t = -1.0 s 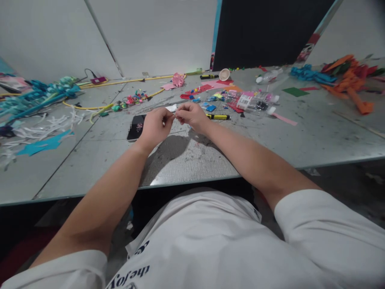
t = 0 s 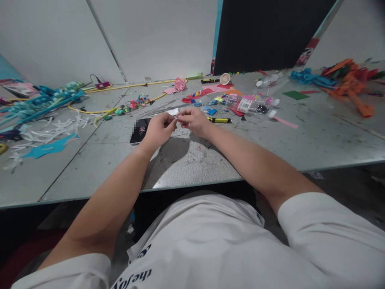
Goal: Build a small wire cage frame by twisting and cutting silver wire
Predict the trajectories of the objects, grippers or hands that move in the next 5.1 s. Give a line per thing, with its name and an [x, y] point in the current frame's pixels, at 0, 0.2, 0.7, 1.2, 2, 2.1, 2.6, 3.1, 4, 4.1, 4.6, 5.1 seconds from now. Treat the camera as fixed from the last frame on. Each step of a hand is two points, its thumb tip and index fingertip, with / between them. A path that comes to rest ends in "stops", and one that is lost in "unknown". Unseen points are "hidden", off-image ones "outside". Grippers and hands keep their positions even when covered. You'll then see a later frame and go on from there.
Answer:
silver wire cage frame: [176, 120] [177, 119] [176, 119] [174, 120] [166, 122] [165, 121] [165, 123] stops
yellow and black wire snips: [215, 120] [215, 120] [215, 120] [206, 119] [190, 116] [188, 117] [189, 117] [190, 116] [191, 118] [191, 118] [191, 118] [191, 115]
left hand: [176, 121]/[175, 126] [179, 122]/[176, 123] [178, 119]/[174, 121] [175, 112]/[172, 115] [164, 104]/[166, 106] [163, 104]/[166, 105] [162, 104]/[166, 106] [163, 104]/[167, 105] [165, 104]/[166, 109] [165, 104]/[167, 111] [167, 106]/[167, 113] [164, 104]/[165, 109]

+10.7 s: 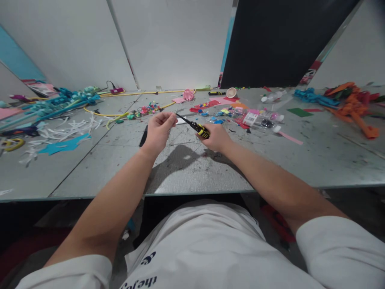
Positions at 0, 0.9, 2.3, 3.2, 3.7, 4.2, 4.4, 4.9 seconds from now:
silver wire cage frame: [172, 125] [172, 129] [172, 129] [183, 137] [182, 133] [185, 133] stops
yellow and black wire snips: [199, 128] [199, 127] [201, 125] [202, 135] [200, 138] stops
left hand: [178, 112]/[174, 120] [173, 112]/[176, 114] [175, 114]/[177, 114] [188, 131]/[188, 131] [185, 126]/[185, 129] [186, 127]/[186, 128] [186, 126]/[186, 128] [189, 134]/[185, 133]
right hand: [197, 135]/[200, 134] [199, 135]/[200, 127] [203, 134]/[204, 129] [194, 138]/[193, 129] [198, 126]/[198, 132] [193, 135]/[195, 137] [194, 133]/[196, 137] [193, 136]/[194, 139]

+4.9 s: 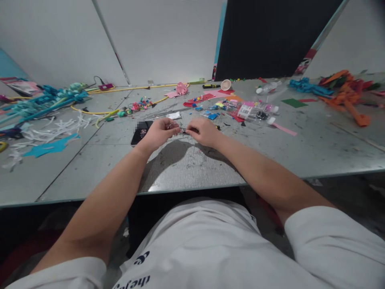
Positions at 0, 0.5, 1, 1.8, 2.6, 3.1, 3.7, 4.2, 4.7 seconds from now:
silver wire cage frame: [177, 128] [179, 126] [178, 127] [169, 127] [168, 128] [169, 128] [169, 126] [173, 115] [172, 119]
left hand: [182, 129]/[178, 128] [183, 125]/[179, 125] [178, 118]/[178, 126] [179, 116]/[175, 127] [180, 123]/[173, 127] [178, 123]/[172, 129] [172, 120]/[172, 125] [165, 103]/[177, 109] [178, 114]/[175, 123]
right hand: [185, 131]/[187, 134] [188, 130]/[188, 131] [181, 128]/[186, 134] [177, 138]/[182, 138] [174, 148]/[180, 145] [175, 148]/[178, 147] [173, 147]/[180, 145] [175, 132]/[186, 130] [175, 132]/[181, 134]

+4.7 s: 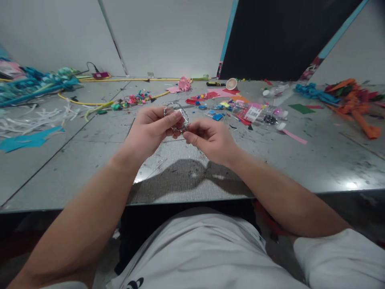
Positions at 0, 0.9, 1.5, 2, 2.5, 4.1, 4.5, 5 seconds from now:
silver wire cage frame: [176, 119] [177, 120] [175, 118] [177, 119] [176, 118] [178, 135] stops
yellow and black wire snips: [195, 130] [195, 130] [195, 130] [195, 130] [195, 130] [203, 134] [201, 130] [203, 130]
left hand: [185, 113]/[180, 124] [185, 115]/[182, 124] [182, 109]/[179, 119] [183, 114]/[181, 123] [180, 114]/[180, 122] [187, 138]/[179, 136] [185, 133]/[179, 133] [190, 132]/[179, 130]
right hand: [179, 136]/[185, 137] [179, 136]/[185, 139] [187, 135]/[188, 137] [188, 135]/[192, 138] [189, 136]/[192, 139] [200, 140]/[203, 134] [201, 142]/[199, 139] [203, 198]/[198, 173]

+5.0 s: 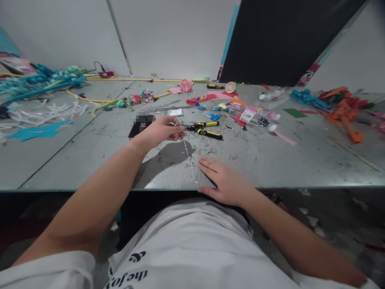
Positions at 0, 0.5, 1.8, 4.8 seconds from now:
silver wire cage frame: [177, 129] [179, 133] [185, 138] [183, 143]
short straight silver wire piece: [195, 174] [201, 190] [201, 132] hidden
left hand: [188, 128]/[178, 127] [188, 132]/[180, 130] [194, 135]/[192, 132] unknown
right hand: [197, 187]/[194, 166] [206, 186]/[199, 187] [201, 131]/[202, 133] [199, 135]/[201, 130]

